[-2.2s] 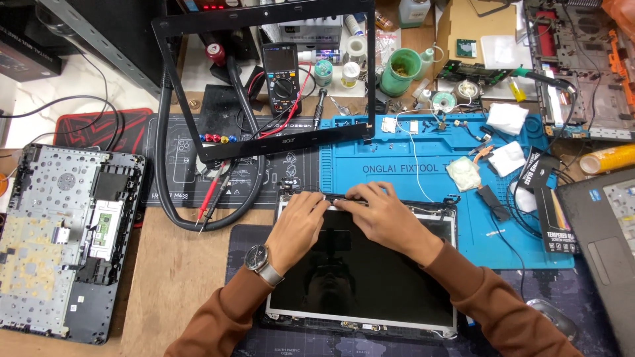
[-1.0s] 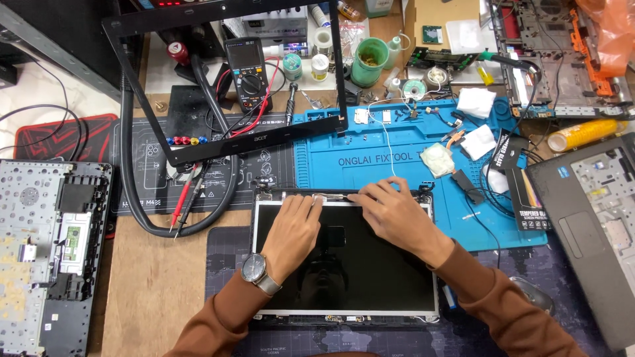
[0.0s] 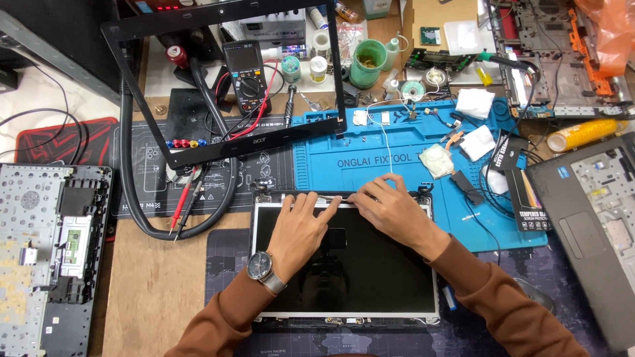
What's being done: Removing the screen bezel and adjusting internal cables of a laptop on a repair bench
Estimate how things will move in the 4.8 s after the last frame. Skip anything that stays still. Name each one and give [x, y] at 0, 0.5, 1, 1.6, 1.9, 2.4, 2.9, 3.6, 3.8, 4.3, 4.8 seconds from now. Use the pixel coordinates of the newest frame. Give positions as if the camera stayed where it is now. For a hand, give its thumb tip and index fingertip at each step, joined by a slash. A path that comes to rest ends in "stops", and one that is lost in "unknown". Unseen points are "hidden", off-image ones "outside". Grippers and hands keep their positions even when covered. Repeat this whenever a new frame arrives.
left hand: [324, 217]/[336, 200] [325, 218]/[336, 199] [325, 220]/[337, 200] [323, 218]/[337, 199] [323, 215]/[337, 201] [323, 216]/[337, 200] [323, 217]/[338, 201] [324, 216]/[337, 201] [335, 210]/[342, 200] [355, 219]/[366, 203] [354, 219]/[366, 204]
right hand: [356, 201]/[357, 203] [356, 200]/[357, 202] [355, 202]/[357, 203] [356, 200]/[356, 201] [358, 202]/[358, 204] [350, 196]/[354, 199] [351, 196]/[356, 197] [361, 187]/[360, 185] [384, 190]/[382, 185] [382, 202]/[385, 201] [379, 196]/[384, 197]

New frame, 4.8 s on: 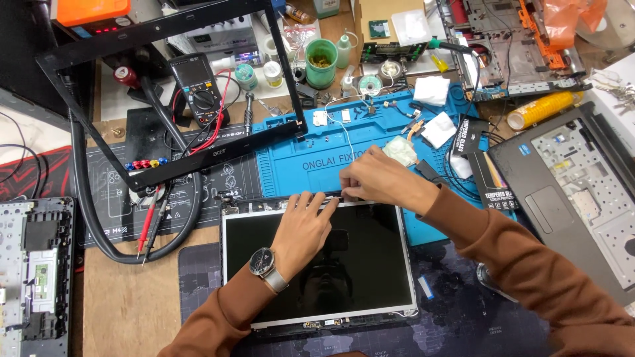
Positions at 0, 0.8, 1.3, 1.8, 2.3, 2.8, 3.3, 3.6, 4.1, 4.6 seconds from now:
thin white antenna wire: [351, 147] [351, 147] [351, 147] [357, 149] [356, 149] [356, 147] [357, 147] [350, 146] [352, 142] [293, 168]
left hand: [326, 219]/[336, 202] [325, 214]/[334, 204] [341, 199]/[336, 200] [367, 194]/[366, 190] [366, 195]/[364, 190] [368, 196]/[364, 190] [368, 197]/[363, 191] [358, 190]/[355, 184] [358, 184]/[365, 168] [362, 151]/[372, 150]
right hand: [347, 194]/[352, 193] [346, 193]/[349, 192] [393, 181]/[383, 180] [394, 194]/[393, 191] [380, 190]/[376, 180] [381, 191]/[377, 184] [379, 187]/[377, 182] [394, 161]/[392, 157] [383, 182]/[383, 162] [376, 177]/[376, 163]

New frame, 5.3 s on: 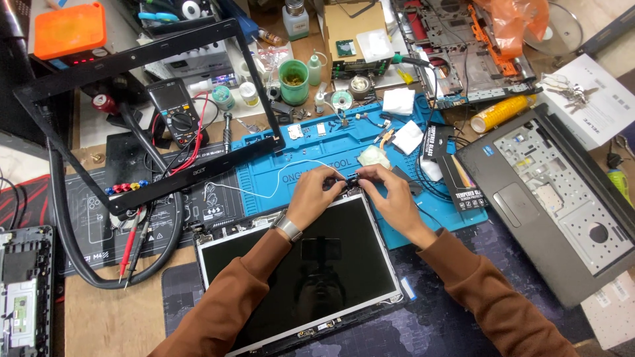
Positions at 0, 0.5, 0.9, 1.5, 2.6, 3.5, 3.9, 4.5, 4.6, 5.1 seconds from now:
left hand: [344, 185]/[345, 183] [342, 191]/[340, 186] [348, 185]/[345, 182] [343, 191]/[342, 187] [340, 194]/[338, 190] [347, 192]/[341, 188] [344, 182]/[341, 180] [336, 184]/[335, 181] [329, 184]/[334, 179] [305, 197]/[309, 192]
right hand: [361, 179]/[355, 171] [359, 184]/[356, 171] [355, 185]/[355, 170] [350, 189]/[356, 174] [353, 178]/[352, 177] [354, 187]/[354, 177] stops

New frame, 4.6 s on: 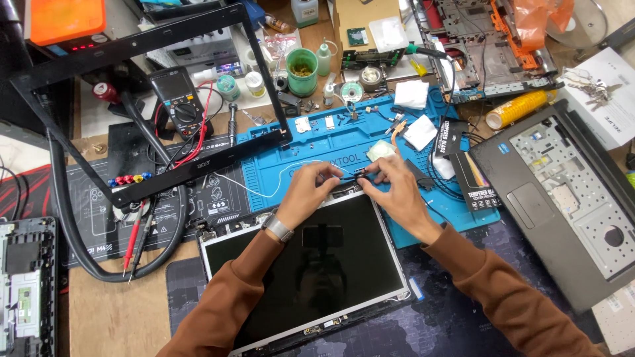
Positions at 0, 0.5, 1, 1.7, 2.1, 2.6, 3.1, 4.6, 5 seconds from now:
black Acer screen bezel: [165, 103] [165, 103] [165, 103] [165, 111] [170, 99] [188, 98] [269, 260] [307, 295] [307, 295]
thin white antenna wire: [281, 175] [293, 173] [300, 167] [284, 188] stops
left hand: [338, 181]/[342, 176] [312, 194]/[317, 188] [290, 180]/[295, 173] [170, 199]/[179, 189] [166, 204]/[176, 189] [159, 174]/[168, 166] [226, 195]/[226, 215] [257, 220]/[257, 222] [260, 220]/[252, 220]
right hand: [360, 182]/[367, 172] [361, 182]/[358, 165] [342, 166]/[340, 161] [231, 165]/[209, 146] [228, 164]/[212, 149] [215, 193]/[196, 168] [330, 211]/[330, 172] [280, 225]/[269, 218] [282, 224]/[268, 220]

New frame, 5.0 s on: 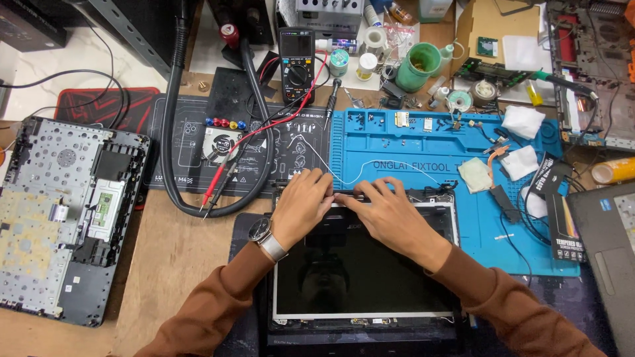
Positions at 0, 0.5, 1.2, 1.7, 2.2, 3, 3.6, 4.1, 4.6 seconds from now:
thin white antenna wire: [359, 174] [359, 174] [359, 174] [359, 174] [359, 174] [338, 176] [337, 174] [338, 174] [352, 175]
left hand: [332, 199]/[326, 196] [295, 193]/[296, 191] [272, 210]/[272, 207] [312, 212]/[317, 202] [316, 209]/[323, 203] [315, 208]/[322, 202] [313, 210]/[322, 201] [306, 209]/[315, 193] [270, 211]/[273, 198]
right hand: [356, 209]/[344, 201] [361, 210]/[341, 196] [356, 209]/[341, 201] [356, 205]/[341, 200] [357, 205]/[341, 200] [337, 201]/[337, 192] [335, 202]/[338, 190] [336, 203]/[337, 191] [345, 201]/[342, 189]

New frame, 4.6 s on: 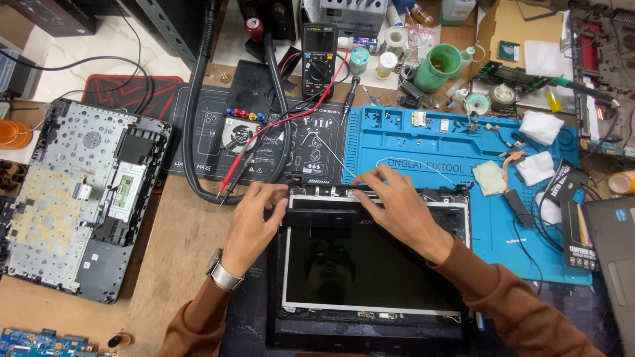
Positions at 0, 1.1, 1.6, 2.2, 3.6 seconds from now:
black Acer screen bezel: [372, 281] [376, 276] [377, 260] [377, 260] [377, 254]
left hand: [285, 201]/[287, 189] [296, 200]/[294, 191] [293, 186]/[284, 187] [295, 183]/[278, 180] [292, 188]/[294, 175]
right hand: [358, 196]/[356, 184] [469, 252]/[477, 219] [470, 228]/[471, 202] [472, 222]/[469, 200] [376, 186]/[371, 175]

